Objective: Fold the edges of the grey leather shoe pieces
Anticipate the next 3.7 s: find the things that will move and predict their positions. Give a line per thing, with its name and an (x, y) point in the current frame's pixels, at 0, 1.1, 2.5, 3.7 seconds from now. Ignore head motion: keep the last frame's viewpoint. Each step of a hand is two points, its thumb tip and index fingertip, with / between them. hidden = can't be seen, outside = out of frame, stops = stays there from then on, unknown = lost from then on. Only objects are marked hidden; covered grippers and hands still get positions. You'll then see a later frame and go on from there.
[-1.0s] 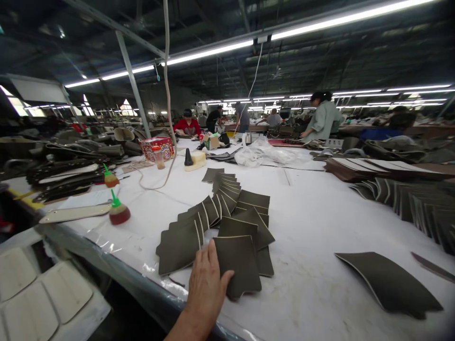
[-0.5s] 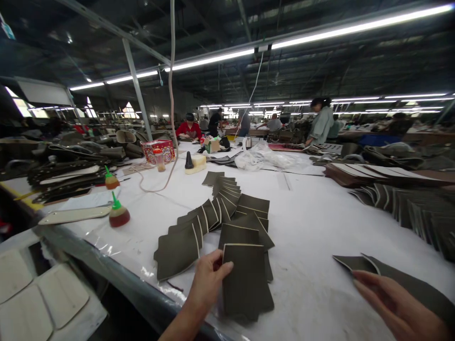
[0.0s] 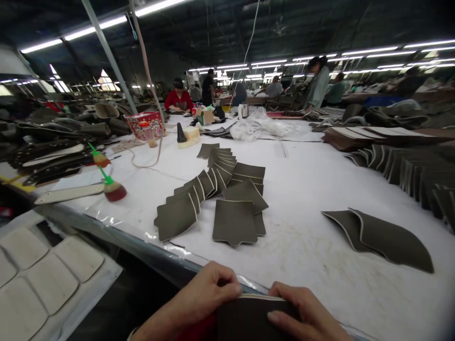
grey leather shoe piece: (256, 320) outside outside outside
left hand: (241, 291)/(234, 303) (234, 321)/(235, 323) (232, 338)/outside outside
right hand: (270, 308)/(275, 317) (248, 319)/(249, 328) (255, 340)/outside outside

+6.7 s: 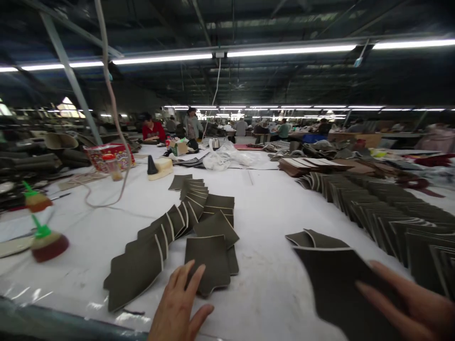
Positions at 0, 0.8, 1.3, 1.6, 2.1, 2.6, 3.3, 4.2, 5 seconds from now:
grey leather shoe piece: (208, 262) (222, 307) outside outside outside outside outside outside outside

